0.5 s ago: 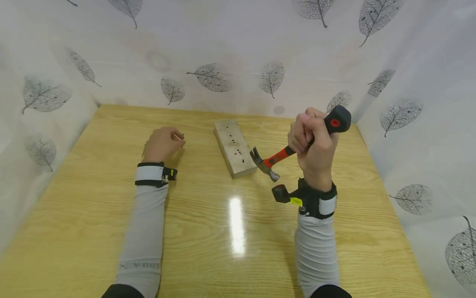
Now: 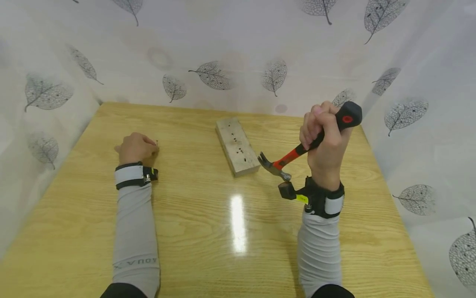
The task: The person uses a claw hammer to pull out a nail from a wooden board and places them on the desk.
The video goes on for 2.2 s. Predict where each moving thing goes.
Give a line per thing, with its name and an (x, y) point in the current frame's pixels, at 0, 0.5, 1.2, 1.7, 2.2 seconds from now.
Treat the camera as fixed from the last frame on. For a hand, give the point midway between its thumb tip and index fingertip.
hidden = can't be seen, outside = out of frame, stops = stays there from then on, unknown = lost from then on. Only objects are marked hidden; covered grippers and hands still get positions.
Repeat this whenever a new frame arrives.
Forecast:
left hand: (156, 147) (153, 148) (191, 136) (200, 138) unknown
right hand: (318, 120) (323, 119) (306, 118) (295, 121) unknown

